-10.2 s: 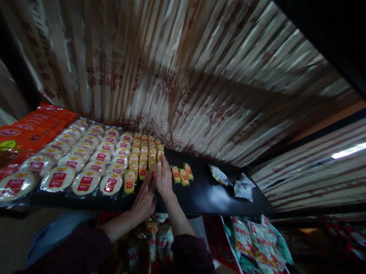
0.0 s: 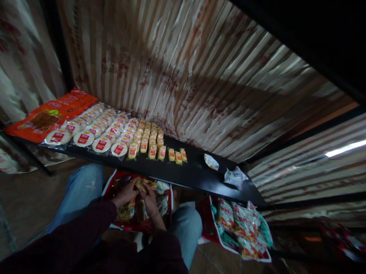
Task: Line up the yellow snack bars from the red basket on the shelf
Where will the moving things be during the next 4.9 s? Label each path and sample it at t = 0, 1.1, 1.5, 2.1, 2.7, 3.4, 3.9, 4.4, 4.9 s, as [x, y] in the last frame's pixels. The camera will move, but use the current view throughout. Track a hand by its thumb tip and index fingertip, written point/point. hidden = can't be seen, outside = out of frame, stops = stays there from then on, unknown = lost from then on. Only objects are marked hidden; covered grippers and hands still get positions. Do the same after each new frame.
yellow snack bar with red label: [140, 186] [141, 188] [145, 173] [146, 157] [145, 152] stops
left hand: [138, 190]/[141, 179] [140, 182]/[140, 178] [142, 169]/[143, 168] [140, 168]/[143, 157] [139, 166]/[144, 157] [139, 165]/[143, 156] [139, 164]/[144, 155] [137, 163]/[140, 151] [138, 163]/[142, 154]
right hand: [140, 190]/[142, 184] [144, 190]/[142, 185] [146, 179]/[146, 172] [146, 161]/[148, 159] [146, 159]/[147, 156] stops

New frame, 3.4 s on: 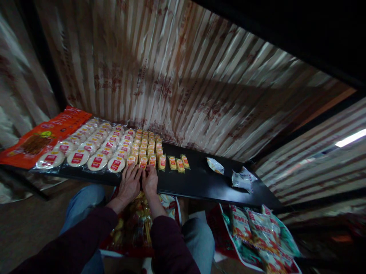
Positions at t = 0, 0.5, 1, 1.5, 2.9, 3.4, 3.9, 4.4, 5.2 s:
right hand: [145, 171]/[145, 167] [146, 171]/[145, 168] [145, 171]/[144, 168] [145, 171]/[144, 168] [149, 172]/[149, 165] [154, 172]/[154, 164] [160, 165]/[165, 159] [158, 162]/[163, 156] [157, 161]/[163, 157]

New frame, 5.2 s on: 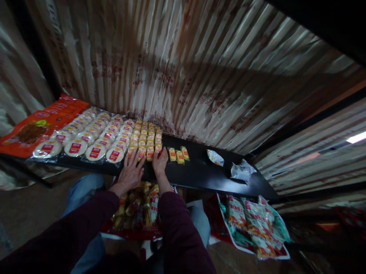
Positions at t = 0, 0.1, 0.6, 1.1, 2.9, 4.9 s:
left hand: [143, 169]/[146, 157] [141, 169]/[145, 157] [126, 209]/[133, 197] [127, 214]/[133, 200] [128, 203]/[128, 198] [131, 206]/[129, 201]
right hand: [157, 152]/[163, 148] [158, 158]/[163, 152] [146, 200]/[145, 194] [138, 211]/[138, 199] unknown

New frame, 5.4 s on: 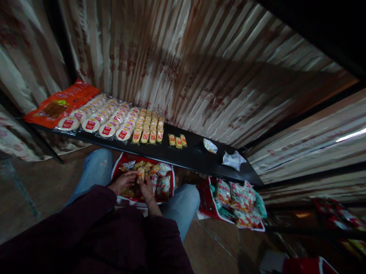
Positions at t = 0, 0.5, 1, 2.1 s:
yellow snack bar with red label: [141, 174] [141, 172] [145, 160] [147, 139]
left hand: [137, 178]/[138, 174] [138, 177]/[141, 170] [138, 169]/[143, 159] [138, 153]/[146, 143]
right hand: [139, 178]/[140, 175] [142, 176]/[144, 170] [145, 167]/[148, 159] [148, 146]/[149, 142]

